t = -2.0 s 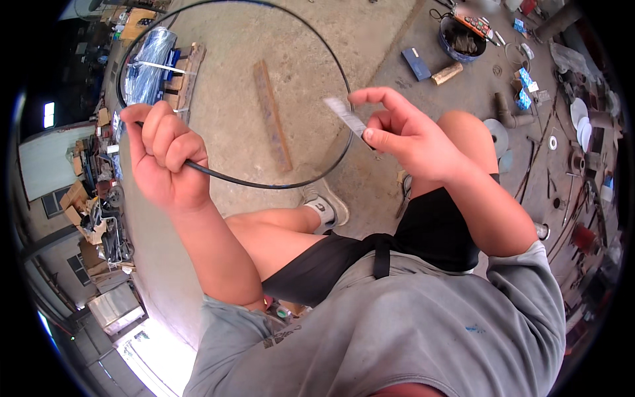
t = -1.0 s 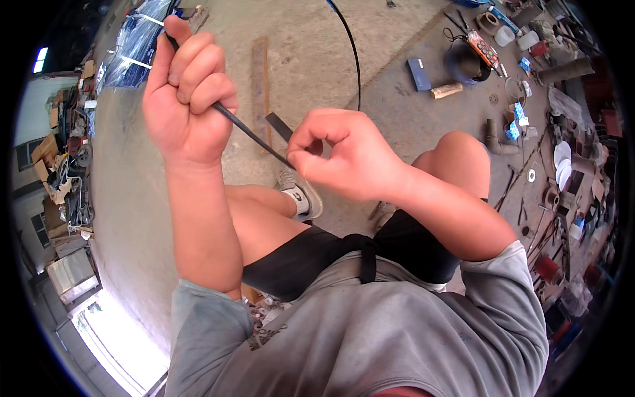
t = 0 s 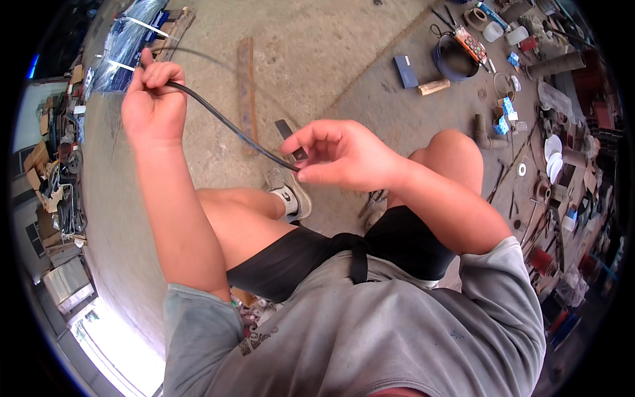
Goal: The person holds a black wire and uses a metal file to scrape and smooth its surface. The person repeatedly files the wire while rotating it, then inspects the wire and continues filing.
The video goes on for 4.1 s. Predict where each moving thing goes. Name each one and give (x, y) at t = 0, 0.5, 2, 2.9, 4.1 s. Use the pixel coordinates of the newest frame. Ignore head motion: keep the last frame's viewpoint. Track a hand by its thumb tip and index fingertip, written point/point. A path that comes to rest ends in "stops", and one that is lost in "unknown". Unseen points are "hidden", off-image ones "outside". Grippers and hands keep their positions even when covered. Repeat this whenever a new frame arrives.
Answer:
black wire loop: (236, 130) (294, 72) (354, 86) (347, 69) (353, 99)
flat metal blade (file): (291, 139) (327, 91) (362, 78) (387, 56) (332, 87)
left hand: (140, 67)/(150, 50) (230, 60)/(251, 46) (314, 90)/(315, 51) (312, 100)/(321, 97) (318, 116)/(327, 106)
right hand: (302, 172)/(288, 152) (334, 111)/(324, 83) (380, 110)/(349, 63) (391, 88)/(377, 77) (356, 113)/(354, 87)

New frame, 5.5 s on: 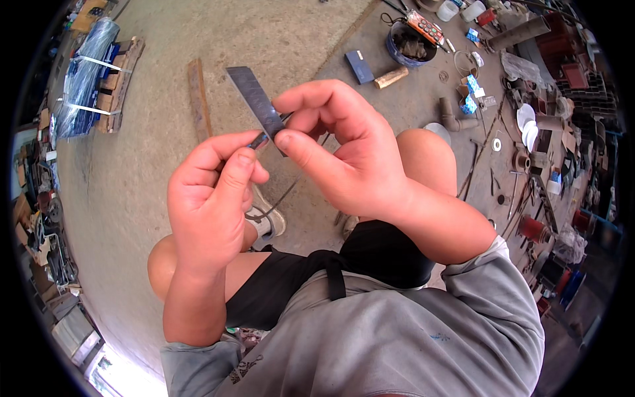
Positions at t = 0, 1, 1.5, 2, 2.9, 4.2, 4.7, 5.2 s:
black wire loop: (260, 140) (276, 51) (287, 69) (270, 71) (256, 135) (287, 222) (285, 73) (267, 36)
flat metal blade (file): (258, 104) (384, 12) (371, 15) (346, 19) (259, 92) (239, 116) (384, 14) outside
left hand: (240, 152)/(252, 136) (179, 140)/(198, 141) (232, 138)/(224, 107) (212, 128)/(214, 105) (235, 150)/(253, 131) (243, 156)/(260, 142) (169, 131)/(191, 141) (153, 124)/(160, 162)
right hand: (285, 138)/(286, 109) (391, 25)/(382, 20) (383, 32)/(370, 22) (353, 45)/(350, 25) (287, 124)/(286, 100) (273, 148)/(269, 125) (396, 27)/(384, 20) (393, 10)/(375, 2)

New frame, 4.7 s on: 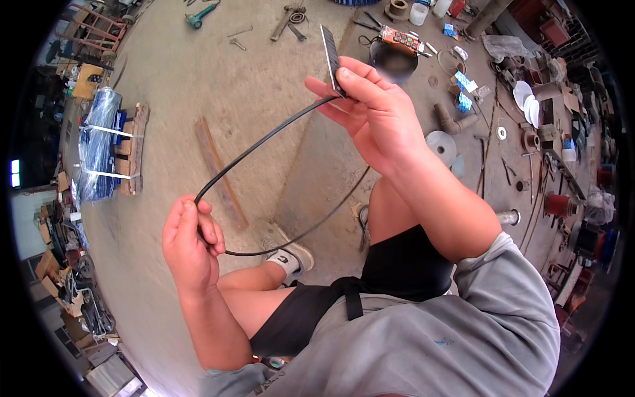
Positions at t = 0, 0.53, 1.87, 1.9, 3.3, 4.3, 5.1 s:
black wire loop: (263, 140) (240, 113) hidden hidden hidden hidden hidden
flat metal blade (file): (332, 60) (320, 47) (198, 270) (185, 266) hidden hidden hidden
left hand: (185, 200)/(205, 205) (171, 195)/(183, 225) unknown
right hand: (344, 70)/(336, 63) (335, 56)/(323, 50) (191, 293)/(204, 284) (168, 299)/(186, 287) unknown

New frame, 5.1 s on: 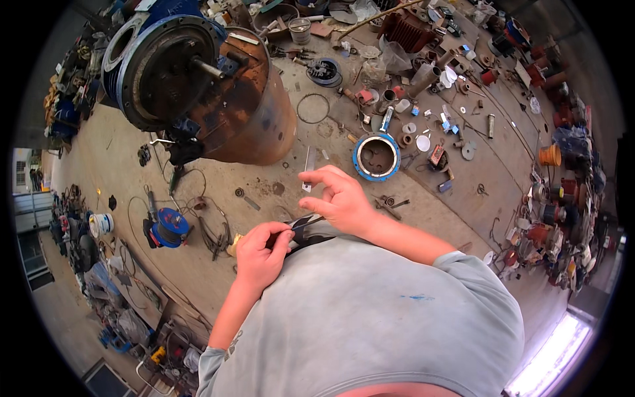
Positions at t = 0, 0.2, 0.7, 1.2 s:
black wire loop: (306, 221) (280, 213) (246, 217) (217, 209)
flat metal blade (file): (309, 169) (289, 169) (262, 154) (280, 104)
left hand: (286, 234)/(286, 231) (264, 220)/(264, 222) (227, 212)/(228, 218) (184, 230)/(185, 225)
right hand: (304, 203)/(304, 178) (282, 203)/(284, 176) (253, 189)/(259, 162) (268, 131)/(285, 107)

